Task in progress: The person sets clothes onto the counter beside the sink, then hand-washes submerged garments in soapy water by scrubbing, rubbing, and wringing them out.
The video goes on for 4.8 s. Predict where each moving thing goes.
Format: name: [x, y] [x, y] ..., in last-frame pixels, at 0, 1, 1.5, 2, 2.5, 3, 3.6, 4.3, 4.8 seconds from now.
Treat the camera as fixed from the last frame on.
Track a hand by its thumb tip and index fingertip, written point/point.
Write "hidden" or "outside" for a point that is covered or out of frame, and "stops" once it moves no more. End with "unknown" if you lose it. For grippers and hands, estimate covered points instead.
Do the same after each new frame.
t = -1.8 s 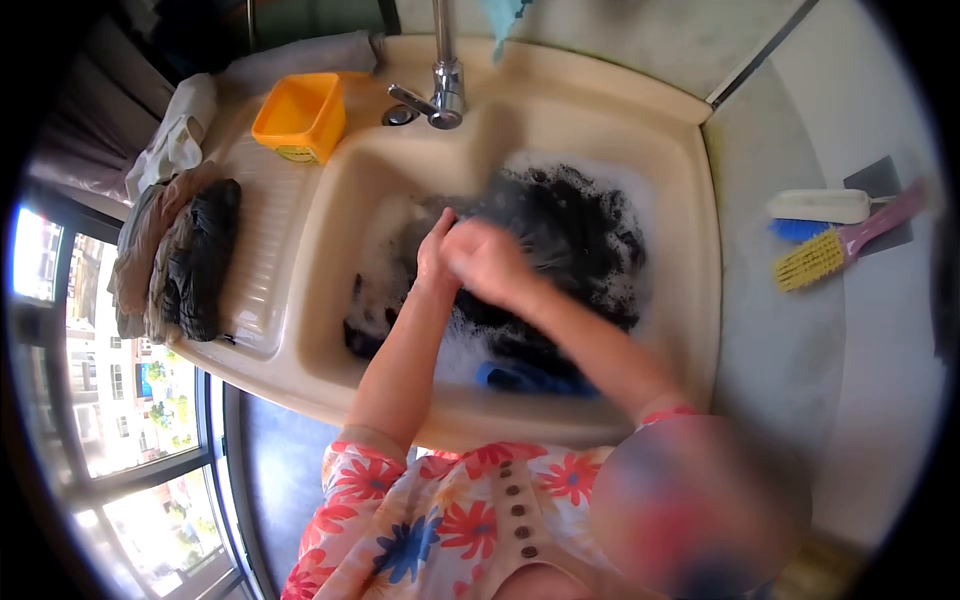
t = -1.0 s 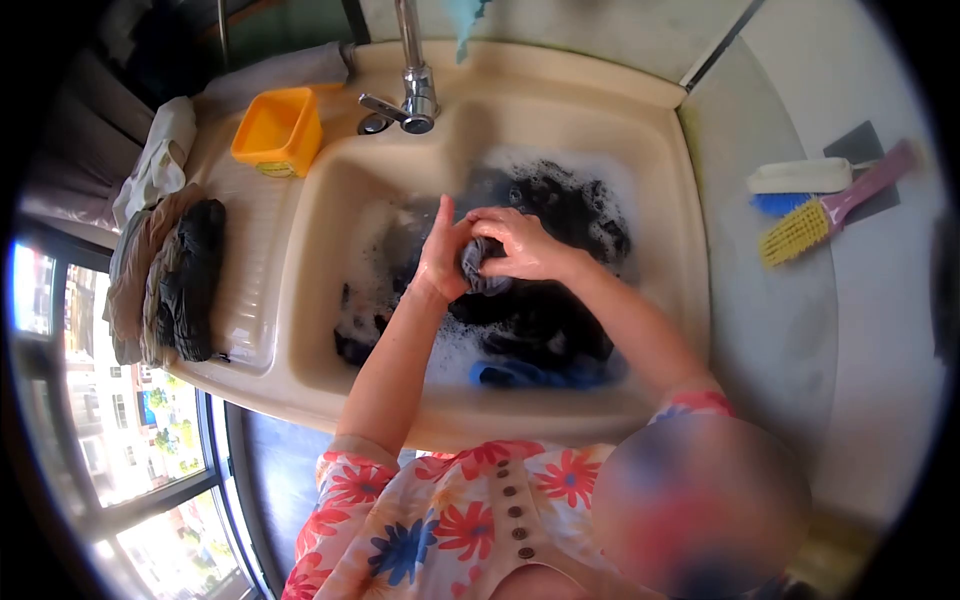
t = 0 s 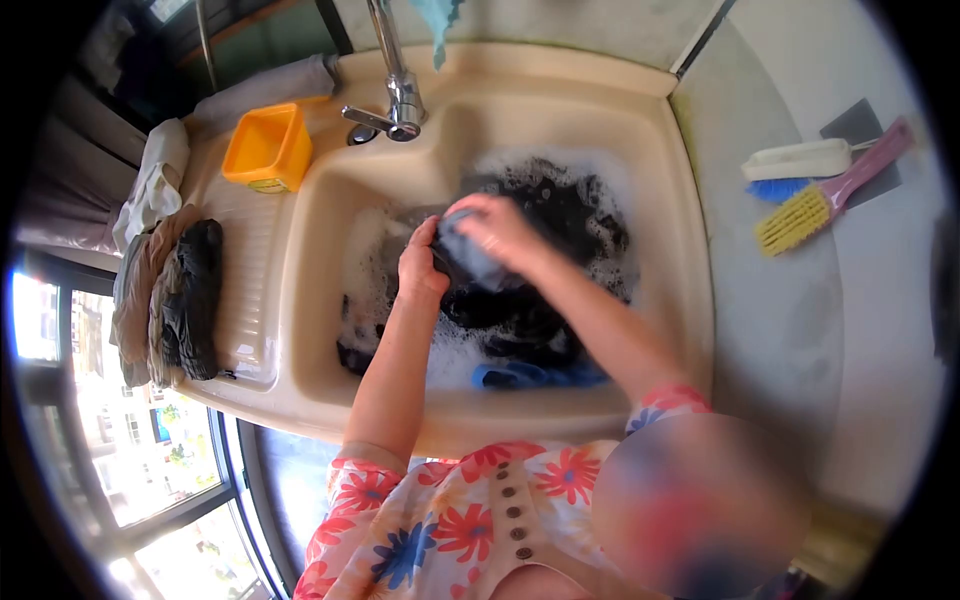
gray garment: [471, 252] [464, 248] [474, 247] [455, 235] [481, 273] [460, 255] [458, 264] [471, 275] [470, 259]
left hand: [426, 221]/[437, 211] [447, 229]/[462, 211] [426, 222]/[445, 217] [423, 237]/[441, 234] [439, 256]/[421, 226] [426, 236]/[426, 210] [437, 234]/[459, 239] [436, 254]/[429, 250] [447, 237]/[455, 237]
right hand: [465, 226]/[453, 219] [468, 203]/[443, 221] [524, 214]/[511, 194] [424, 262]/[434, 258] [488, 225]/[496, 237] [513, 259]/[504, 258] [445, 214]/[452, 222] [507, 236]/[518, 239] [472, 222]/[484, 227]

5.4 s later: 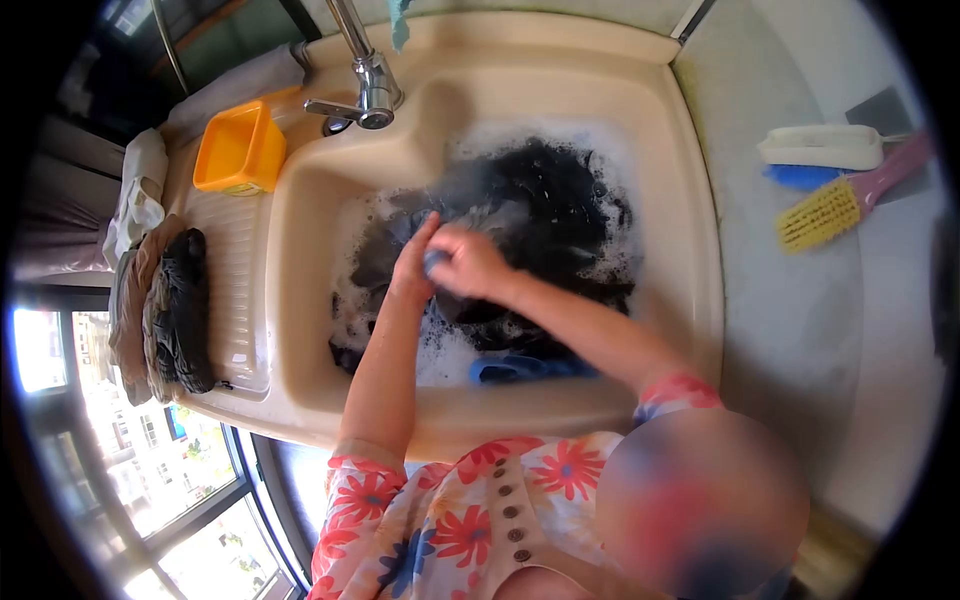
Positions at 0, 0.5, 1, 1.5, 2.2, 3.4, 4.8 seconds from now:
left hand: [436, 224]/[447, 224] [437, 224]/[456, 230] [446, 225]/[464, 234] [447, 229]/[461, 234] [438, 228]/[458, 238] [440, 227]/[460, 233] [478, 254]/[486, 224]
right hand: [433, 266]/[431, 248] [501, 206]/[498, 194] [508, 193]/[519, 196] [468, 188]/[478, 191] [511, 181]/[522, 184] [509, 182]/[521, 184] [503, 235]/[498, 200]

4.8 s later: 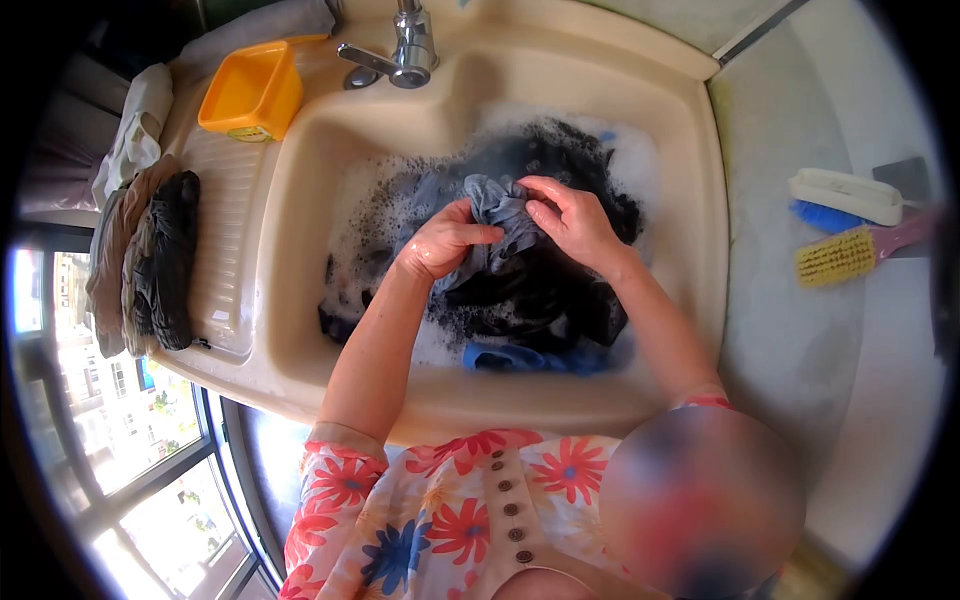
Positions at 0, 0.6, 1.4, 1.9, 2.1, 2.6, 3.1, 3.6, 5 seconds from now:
gray garment: [497, 222] [492, 261] [446, 241] [491, 222] [464, 216] [485, 215] [475, 235] [490, 225] [477, 211]
left hand: [499, 236]/[511, 206] [498, 267]/[498, 259] [453, 201]/[466, 202] [473, 242]/[461, 217] [443, 193]/[452, 177] [461, 204]/[442, 163] [423, 203]/[422, 197] [448, 182]/[458, 183] [451, 215]/[442, 195]
right hand: [527, 220]/[526, 183] [492, 284]/[474, 248] [417, 260]/[410, 236] [526, 228]/[525, 214] [486, 221]/[488, 206] [517, 209]/[523, 196] [530, 209]/[530, 196] [539, 182]/[547, 182] [523, 207]/[517, 193]

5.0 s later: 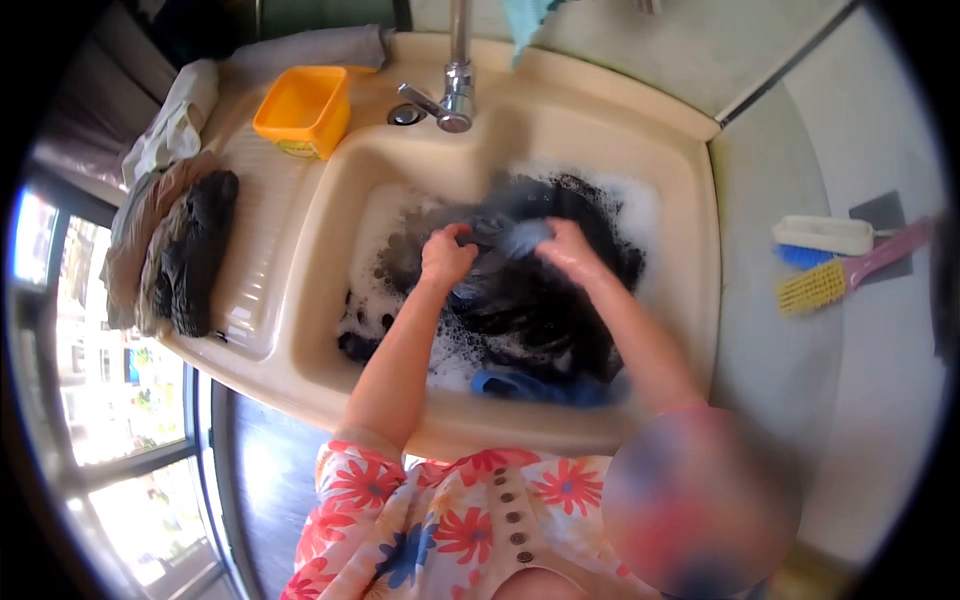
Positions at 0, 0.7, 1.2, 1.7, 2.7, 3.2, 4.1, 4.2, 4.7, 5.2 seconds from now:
gray garment: [497, 249] [511, 246] [487, 252] [500, 250] [528, 240] [513, 245] [519, 262] [492, 260] [328, 249] [230, 248]
left hand: [474, 250]/[466, 232] [488, 247]/[485, 245] [472, 234]/[481, 226] [501, 232]/[524, 259] [496, 211]/[536, 207] [502, 270]/[496, 241] [536, 260]/[529, 252] [553, 283]/[548, 276] [291, 206]/[285, 202] [209, 257]/[199, 249]
right hand: [538, 248]/[533, 236] [533, 265]/[537, 250] [506, 225]/[515, 226] [512, 250]/[511, 231] [577, 179]/[548, 172] [525, 208]/[521, 208] [511, 250]/[500, 251] [513, 269]/[498, 259] [479, 223]/[476, 221] [480, 256]/[480, 255]

